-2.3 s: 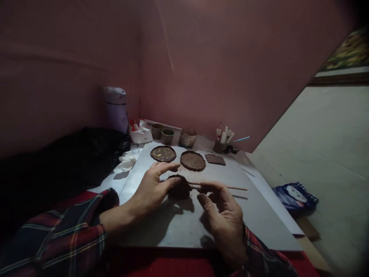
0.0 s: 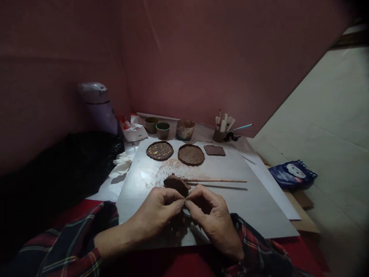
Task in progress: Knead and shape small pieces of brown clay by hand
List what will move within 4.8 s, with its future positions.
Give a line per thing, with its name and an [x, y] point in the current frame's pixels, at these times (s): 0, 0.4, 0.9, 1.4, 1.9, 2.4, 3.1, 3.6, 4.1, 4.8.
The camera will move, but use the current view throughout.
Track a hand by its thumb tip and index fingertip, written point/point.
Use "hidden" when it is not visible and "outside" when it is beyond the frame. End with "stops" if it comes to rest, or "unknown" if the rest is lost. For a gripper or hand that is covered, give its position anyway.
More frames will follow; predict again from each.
small bit of brown clay: [185, 200] [185, 200] [185, 200] [186, 200] [184, 201] [184, 201] [186, 197] [190, 194] [189, 194] [191, 196]
left hand: [189, 200]/[188, 210] [189, 201]/[186, 212] [192, 198]/[187, 214] [191, 195]/[186, 214] [190, 201]/[187, 214] [189, 202]/[187, 215] [186, 195]/[186, 207] [183, 190]/[178, 206] [183, 200]/[182, 209] [188, 206]/[188, 213]
right hand: [187, 200]/[189, 208] [188, 200]/[187, 205] [186, 202]/[188, 206] [186, 202]/[187, 208] [183, 202]/[188, 209] [184, 202]/[187, 208] [192, 193]/[187, 198] [192, 193]/[191, 201] [194, 189]/[188, 195] [200, 183]/[195, 194]

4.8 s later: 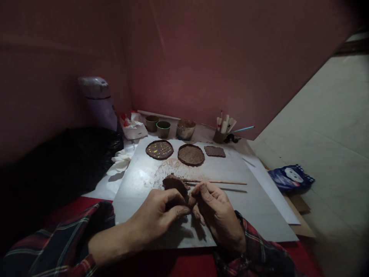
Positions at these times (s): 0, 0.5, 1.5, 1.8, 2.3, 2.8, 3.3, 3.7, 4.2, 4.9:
small bit of brown clay: [191, 197] [189, 194] [196, 191] [194, 192] [193, 193] [197, 189] [195, 190] [191, 193] [191, 195] hidden
left hand: [187, 207]/[187, 214] [181, 203]/[178, 215] [184, 206]/[174, 219] [178, 208]/[186, 209] [183, 209]/[182, 214] [180, 204]/[184, 208] [178, 209]/[184, 209] [173, 213]/[181, 215] [172, 217]/[185, 220] [174, 189]/[181, 181]
right hand: [201, 184]/[195, 195] [200, 186]/[192, 194] [201, 189]/[202, 190] [196, 188]/[196, 193] [195, 190]/[195, 192] [201, 183]/[200, 184] [200, 186]/[198, 186] [192, 196]/[195, 188] [195, 197]/[191, 191] [197, 189]/[189, 192]

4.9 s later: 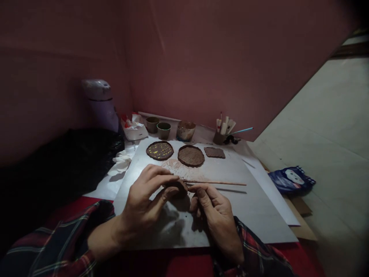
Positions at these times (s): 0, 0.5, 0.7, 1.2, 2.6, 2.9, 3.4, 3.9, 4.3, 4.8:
flat brown clay slab: [176, 189] [175, 188] [174, 177] [184, 210] [177, 194] [183, 211] [178, 189] [172, 180] [168, 180] [169, 181]
left hand: [173, 188]/[181, 180] [176, 181]/[178, 179] [172, 177]/[171, 170] [187, 208]/[191, 206] [178, 191]/[177, 187] [185, 207]/[189, 207] [177, 185]/[177, 180] [170, 174]/[169, 171] [167, 174]/[166, 171] [167, 175]/[166, 172]
right hand: [197, 189]/[188, 192] [203, 187]/[196, 190] [208, 186]/[200, 186] [209, 185]/[202, 186] [211, 190]/[202, 190] [211, 189]/[202, 189] [213, 188]/[199, 189] [204, 250]/[188, 230] [193, 228]/[181, 208] [189, 243]/[172, 217]

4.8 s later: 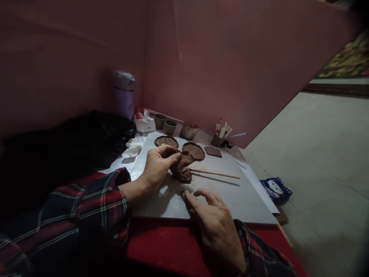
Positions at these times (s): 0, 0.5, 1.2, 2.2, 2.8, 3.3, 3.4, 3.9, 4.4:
right hand: [196, 212]/[184, 190] [201, 195]/[191, 179] [206, 198]/[196, 183] [201, 191]/[193, 174] [206, 182]/[201, 169] [205, 192]/[195, 179] [208, 187]/[202, 174] [211, 180]/[205, 170] [211, 187]/[205, 172]

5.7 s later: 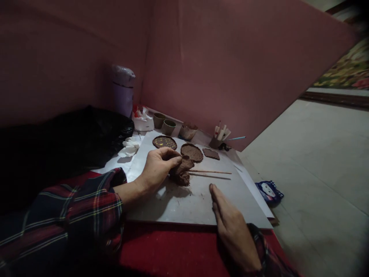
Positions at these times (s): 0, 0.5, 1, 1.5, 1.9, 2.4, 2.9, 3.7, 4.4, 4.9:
flat brown clay slab: [182, 165] [182, 165] [182, 164] [183, 166] [188, 173] [191, 180] [199, 181] [194, 190] [201, 175] [204, 181]
left hand: [183, 158]/[182, 156] [184, 158]/[182, 156] [184, 158]/[182, 156] [185, 159]/[185, 158] [189, 166]/[188, 165] [195, 170]/[194, 157] [185, 154]/[181, 146] stops
right hand: [213, 203]/[208, 184] [206, 212]/[200, 190] [199, 217]/[195, 193] [211, 170]/[205, 161] [207, 187]/[200, 171] [203, 186]/[198, 174] [203, 185]/[199, 184] [198, 192]/[196, 190] [210, 179]/[203, 178] [208, 181]/[204, 184]

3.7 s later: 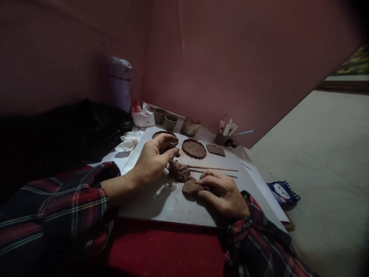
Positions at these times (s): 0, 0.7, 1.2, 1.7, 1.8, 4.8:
flat brown clay slab: [193, 188] [201, 170] [204, 178] [195, 186] [203, 177] [192, 188]
left hand: [182, 149]/[180, 141] [180, 148]/[179, 140] [181, 149]/[180, 140] [180, 149]/[181, 143] [180, 150]/[181, 144] [217, 86]/[212, 81]
right hand: [198, 190]/[196, 187] [212, 175]/[204, 175] [209, 177]/[205, 182] [202, 183]/[202, 187] [208, 177]/[203, 179] unknown

